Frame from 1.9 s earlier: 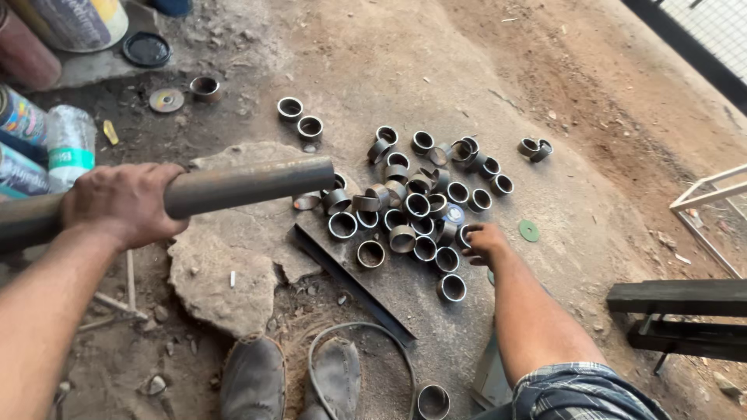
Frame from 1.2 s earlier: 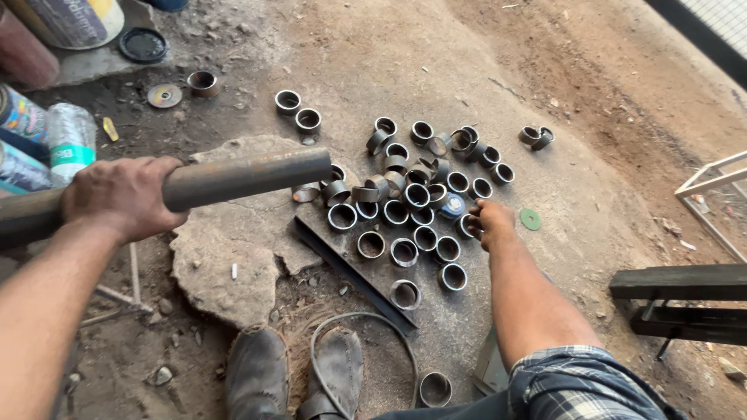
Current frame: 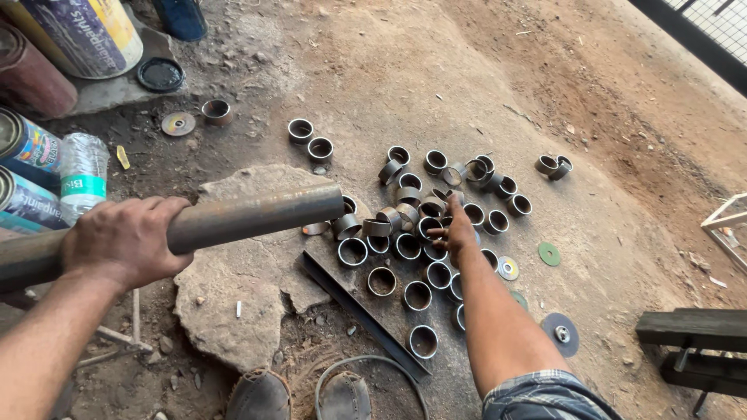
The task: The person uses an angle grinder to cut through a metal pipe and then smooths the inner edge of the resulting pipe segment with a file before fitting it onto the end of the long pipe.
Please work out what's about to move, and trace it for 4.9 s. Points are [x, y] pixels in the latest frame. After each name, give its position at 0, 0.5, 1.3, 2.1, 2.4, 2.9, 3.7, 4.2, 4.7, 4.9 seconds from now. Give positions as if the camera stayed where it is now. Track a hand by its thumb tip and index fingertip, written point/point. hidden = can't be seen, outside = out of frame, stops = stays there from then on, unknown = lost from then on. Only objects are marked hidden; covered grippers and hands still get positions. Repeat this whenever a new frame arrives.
long metal pipe: [170, 230] [173, 227] [174, 228] [171, 232] [159, 231] [148, 235] [142, 236] [112, 243] [78, 254] [104, 248]
right hand: [456, 196]/[448, 200] [497, 205]/[469, 209] [476, 199]/[451, 205] [462, 205]/[440, 214] [420, 227]/[414, 225] [399, 227]/[392, 212] [355, 248]/[344, 213] [370, 250]/[369, 232] [426, 221]/[422, 210] [428, 226]/[424, 215]

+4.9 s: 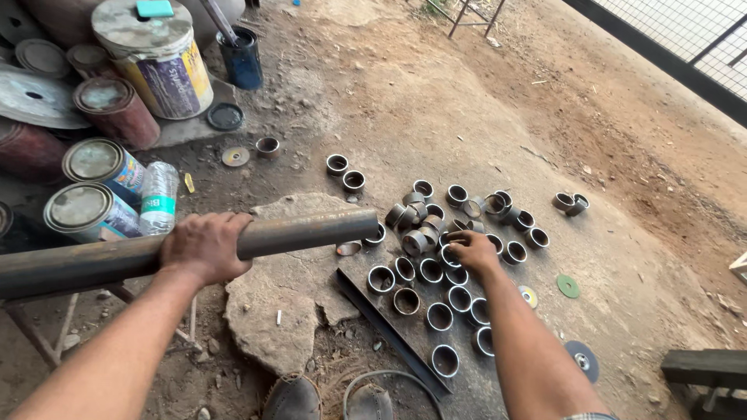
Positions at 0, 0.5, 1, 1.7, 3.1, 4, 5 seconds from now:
long metal pipe: [189, 249] [206, 247] [214, 243] [214, 237] [191, 241] [192, 245] [200, 242]
left hand: [249, 261]/[246, 224] [252, 263]/[245, 223] [251, 261]/[247, 224] [252, 260]/[250, 214] [254, 259]/[256, 210] stops
right hand: [451, 246]/[448, 236] [427, 256]/[427, 238] [449, 242]/[445, 233] [537, 221]/[523, 194] [560, 278]/[547, 257] [554, 276]/[543, 254] [549, 275]/[540, 253]

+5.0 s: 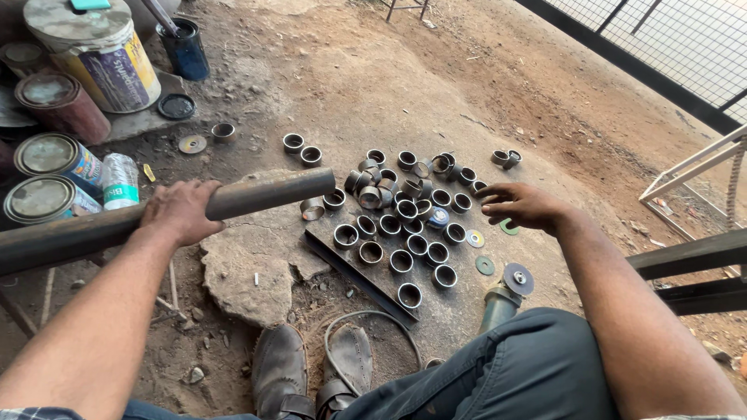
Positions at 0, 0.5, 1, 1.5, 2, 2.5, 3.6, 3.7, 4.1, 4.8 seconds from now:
long metal pipe: [167, 215] [171, 215] [171, 214] [175, 213] [195, 209] [203, 202] [241, 157] stops
left hand: [223, 233]/[220, 188] [223, 233]/[219, 189] [223, 233]/[217, 189] [222, 232]/[217, 187] [223, 230]/[217, 186] [221, 233]/[215, 188] [267, 300]/[274, 270] [274, 326]/[283, 299] [263, 382]/[270, 367] [260, 401]/[265, 396]
right hand: [484, 210]/[477, 196] [481, 209]/[474, 195] [479, 208]/[473, 195] [478, 209]/[472, 195] [478, 206]/[470, 191] [562, 135]/[532, 143] [338, 356]/[317, 347] [337, 357]/[317, 349] [333, 353]/[316, 344] [321, 356]/[301, 351]

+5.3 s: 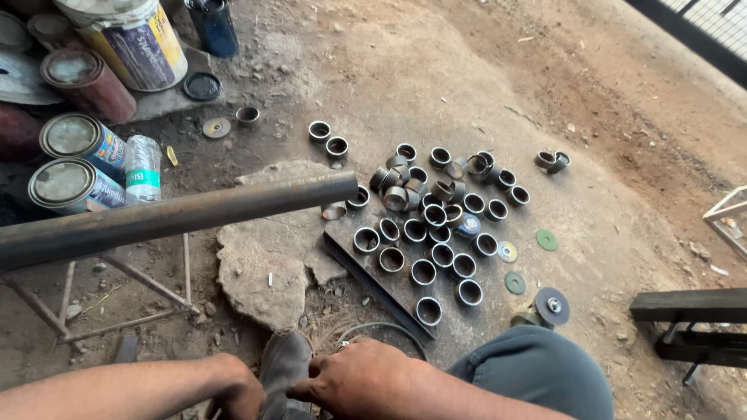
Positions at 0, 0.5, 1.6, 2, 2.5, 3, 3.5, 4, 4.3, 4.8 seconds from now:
long metal pipe: [179, 215] [179, 215] [179, 215] [179, 215] [179, 215] [179, 215] [179, 215] [179, 215] [179, 215] [137, 196]
short metal pipe ring: [449, 404] [449, 404] [449, 404] [449, 404] [449, 404] [449, 404] [449, 392] [443, 199] [356, 184] [358, 183]
left hand: outside outside outside outside outside [196, 397]/[207, 373] [213, 352]/[214, 321] [267, 321]/[285, 269] [279, 282]/[288, 241] [234, 233]/[234, 190]
right hand: [327, 403]/[289, 394] outside/[289, 405] outside/[290, 414] outside/[293, 415] [344, 412]/[295, 375] [555, 380]/[555, 358] [445, 412]/[449, 370] [450, 220]/[449, 193] [362, 180]/[357, 171] [360, 185]/[353, 171]

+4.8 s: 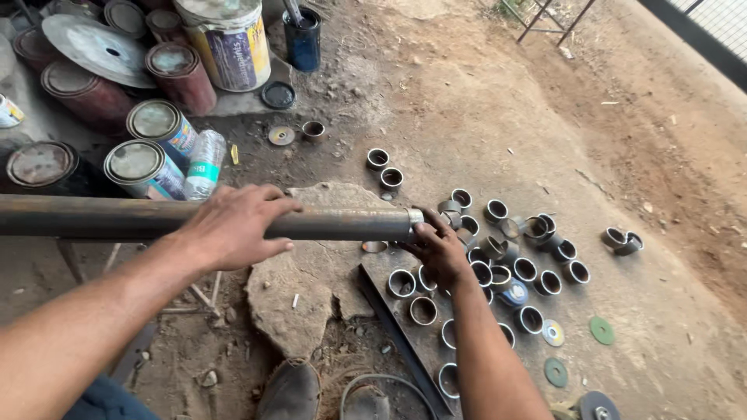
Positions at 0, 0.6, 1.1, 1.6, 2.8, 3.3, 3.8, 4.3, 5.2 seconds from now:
long metal pipe: [205, 220] [214, 217] [208, 218] [208, 215] [177, 227] [195, 230] [253, 228] [265, 219] [263, 219]
short metal pipe ring: [416, 225] [414, 222] [409, 225] [402, 226] [404, 229] [404, 229] [399, 230] [401, 225] [402, 224]
dark angle iron bar: [403, 342] [403, 342] [403, 342] [403, 342] [413, 331] [526, 303] [433, 275] [425, 278] [436, 257]
left hand: [285, 253]/[294, 209] [254, 244]/[267, 199] [248, 221]/[262, 204] [253, 243]/[267, 200] [303, 258]/[305, 210] [336, 258]/[338, 195] [393, 260]/[383, 206] [396, 251]/[392, 207] [396, 251]/[393, 204]
right hand: [416, 225]/[412, 208] [416, 231]/[416, 204] [414, 236]/[410, 209] [417, 178]/[384, 187] [434, 338]/[436, 332] [497, 285]/[507, 275] [412, 270]/[424, 251] [405, 270]/[415, 252] [417, 262]/[429, 240]

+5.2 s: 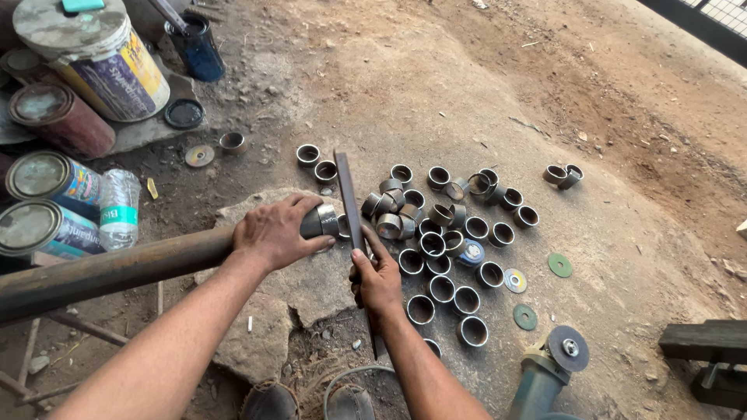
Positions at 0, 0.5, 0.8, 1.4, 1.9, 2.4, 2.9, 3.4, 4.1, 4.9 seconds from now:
long metal pipe: [167, 257] [163, 256] [165, 259] [160, 262] [155, 261] [154, 261] [152, 264] [148, 260] [151, 264] [144, 260]
dark angle iron bar: [358, 247] [356, 284] [355, 246] [364, 256] [365, 264] [361, 275] [356, 295] [381, 285] [376, 302] [367, 307]
left hand: [331, 249]/[318, 202] [330, 251]/[318, 203] [329, 249]/[317, 202] [331, 251]/[321, 205] [331, 249]/[321, 203] [331, 250]/[321, 204] [332, 251]/[321, 201] [281, 222]/[288, 208] [280, 258]/[280, 225] [271, 262]/[273, 226]
right hand: [354, 255]/[363, 229] [347, 280]/[353, 261] [354, 255]/[360, 228] [358, 260]/[366, 238] [359, 266]/[367, 245] [357, 271]/[363, 251] [350, 285]/[355, 266] [369, 274]/[386, 257] [359, 298]/[385, 265] [383, 325]/[368, 279]

